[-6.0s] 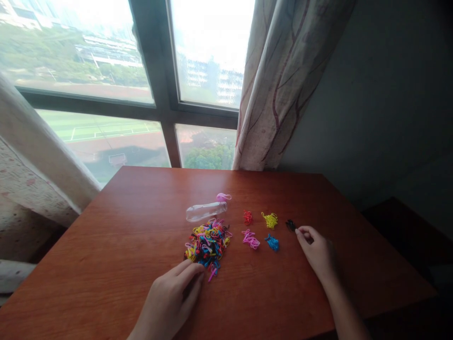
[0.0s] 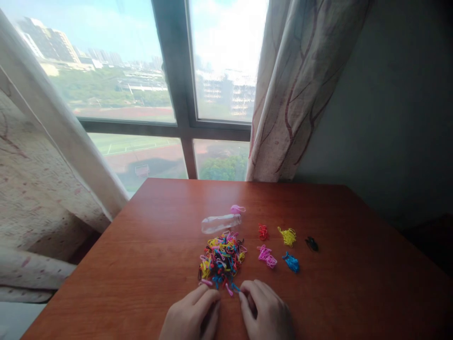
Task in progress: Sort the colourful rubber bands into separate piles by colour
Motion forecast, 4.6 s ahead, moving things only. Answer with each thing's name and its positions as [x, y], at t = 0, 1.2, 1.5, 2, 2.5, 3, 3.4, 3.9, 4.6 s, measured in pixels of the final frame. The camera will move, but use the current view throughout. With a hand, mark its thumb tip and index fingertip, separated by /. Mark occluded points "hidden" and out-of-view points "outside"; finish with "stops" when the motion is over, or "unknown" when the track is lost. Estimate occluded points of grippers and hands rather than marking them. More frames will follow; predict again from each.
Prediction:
blue rubber band: [235, 287] [295, 263] hidden hidden hidden hidden hidden hidden hidden
pink rubber band: [229, 289] [229, 289] [229, 289] [229, 289] [229, 289] [229, 291] [259, 249] hidden hidden
right hand: [244, 291]/[242, 300] [303, 269]/[304, 268] [290, 279]/[289, 279] [254, 295]/[249, 301] [254, 295]/[250, 301] [254, 295]/[249, 301] [256, 297]/[251, 302] [259, 298]/[252, 303] [254, 295]/[249, 302]

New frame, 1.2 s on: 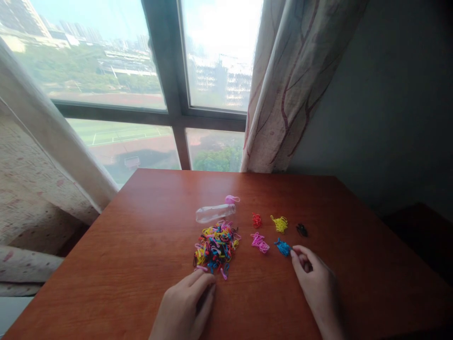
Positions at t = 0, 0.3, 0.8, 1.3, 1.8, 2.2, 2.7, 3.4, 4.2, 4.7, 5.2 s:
pink rubber band: [224, 274] [224, 274] [224, 274] [224, 273] [224, 276] [253, 237] hidden hidden hidden hidden hidden
blue rubber band: [227, 268] [227, 268] [227, 268] [227, 268] [227, 268] [227, 268] [227, 268] [227, 268] [233, 271] [288, 254] [288, 248]
left hand: [209, 287]/[216, 291] [209, 287]/[216, 292] [217, 285]/[217, 290] [220, 279]/[221, 285] [219, 281]/[222, 284] [247, 244]/[246, 251] [256, 240]/[255, 244] [210, 285]/[216, 286] stops
right hand: [293, 253]/[294, 252] [281, 262]/[279, 263] [247, 279]/[242, 283] [247, 278]/[243, 283] [247, 278]/[242, 283] [249, 280]/[244, 284] [252, 280]/[245, 285] [247, 279]/[242, 284] [240, 277]/[235, 281] [290, 261]/[289, 262] [293, 251]/[291, 250]

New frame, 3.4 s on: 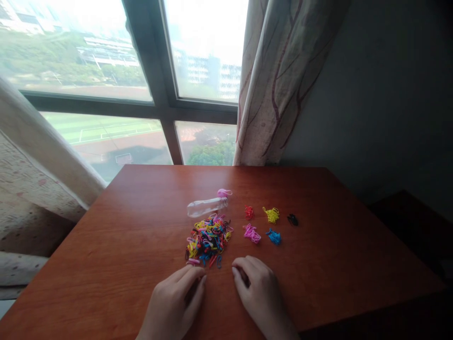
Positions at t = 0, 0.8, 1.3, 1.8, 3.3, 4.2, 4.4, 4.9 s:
blue rubber band: [219, 261] [224, 262] [278, 244] [279, 238] hidden hidden hidden hidden
red rubber band: [212, 261] [212, 261] [212, 261] [212, 261] [212, 261] [245, 213] [252, 212] hidden
left hand: [201, 277]/[207, 278] [203, 274]/[209, 278] [203, 274]/[209, 278] [203, 275]/[209, 278] [207, 269]/[208, 272] [239, 217]/[239, 221] [248, 212]/[246, 209] [242, 211]/[241, 213]
right hand: [239, 269]/[234, 274] [232, 268]/[227, 272] [280, 250]/[280, 251] [283, 241]/[282, 240] [236, 266]/[230, 268] stops

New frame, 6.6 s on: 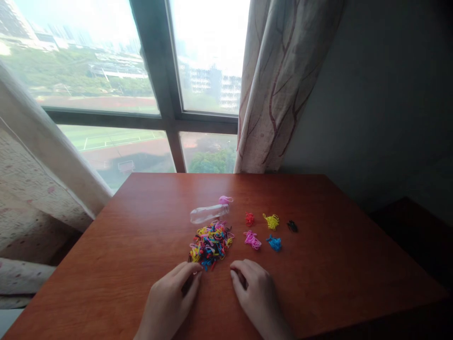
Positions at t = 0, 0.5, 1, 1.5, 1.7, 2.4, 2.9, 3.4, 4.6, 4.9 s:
blue rubber band: [206, 265] [206, 265] [221, 276] [222, 278] [236, 266] [276, 246] hidden hidden hidden hidden
left hand: [197, 274]/[202, 273] [200, 269]/[204, 267] [209, 278]/[216, 278] [212, 282]/[218, 280] [210, 280]/[217, 277] [205, 277]/[212, 275] [208, 272]/[209, 269] [203, 271]/[207, 267] [212, 269]/[211, 272] [212, 271]/[212, 269]
right hand: [237, 272]/[231, 275] [237, 272]/[231, 275] [230, 279]/[225, 274] [230, 279]/[226, 284] [245, 269]/[239, 272] [278, 252]/[278, 252] [249, 266]/[245, 271] stops

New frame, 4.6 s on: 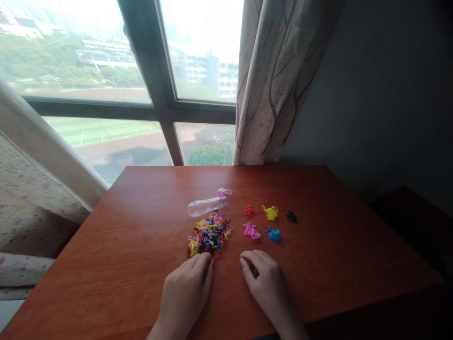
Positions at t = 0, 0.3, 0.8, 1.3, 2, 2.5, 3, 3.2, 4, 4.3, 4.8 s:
red rubber band: [217, 256] [217, 256] [213, 262] [250, 208] hidden hidden hidden hidden hidden hidden hidden
blue rubber band: hidden hidden hidden hidden [205, 261] [205, 261] [204, 261] [205, 261] [222, 264] [219, 268] [215, 271]
red rubber band: hidden hidden hidden hidden hidden hidden hidden hidden [215, 262] [213, 268] [207, 269]
left hand: [210, 261]/[210, 263] [211, 263]/[211, 261] [211, 262]/[213, 262] [245, 209]/[244, 213] [202, 250]/[205, 249] [196, 264]/[200, 262] [195, 265]/[200, 263] [195, 265]/[200, 263] [196, 265]/[201, 262] [196, 266]/[202, 263] [199, 273]/[208, 271]
right hand: [246, 259]/[240, 263] [246, 259]/[240, 263] [246, 259]/[241, 263] [246, 259]/[240, 262] [245, 260]/[239, 264] [237, 259]/[232, 261] [213, 266]/[210, 269] [215, 267]/[210, 272] [229, 263]/[228, 273] [227, 265]/[226, 275] [223, 269]/[221, 278]

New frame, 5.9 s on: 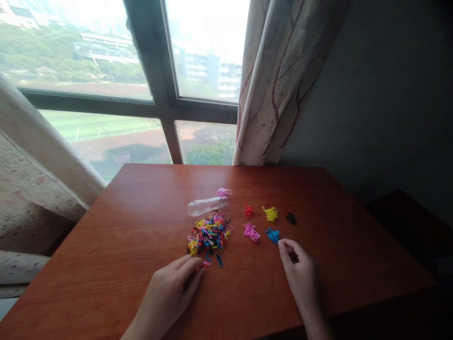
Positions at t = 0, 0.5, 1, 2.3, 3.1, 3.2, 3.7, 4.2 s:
red rubber band: [205, 267] [205, 267] [227, 238] [243, 209] stops
black rubber band: [219, 260] [219, 260] [219, 260] [219, 260] [217, 259] [216, 261] [217, 263] [254, 242]
left hand: [200, 270]/[203, 271] [202, 269]/[202, 271] [226, 241]/[223, 245] [207, 274]/[212, 276] stops
right hand: [280, 244]/[279, 246] [236, 267]/[233, 274] [237, 267]/[232, 272] [234, 267]/[231, 272] [227, 263]/[223, 269] [226, 263]/[222, 268] [226, 264]/[221, 266] [258, 247]/[255, 248]

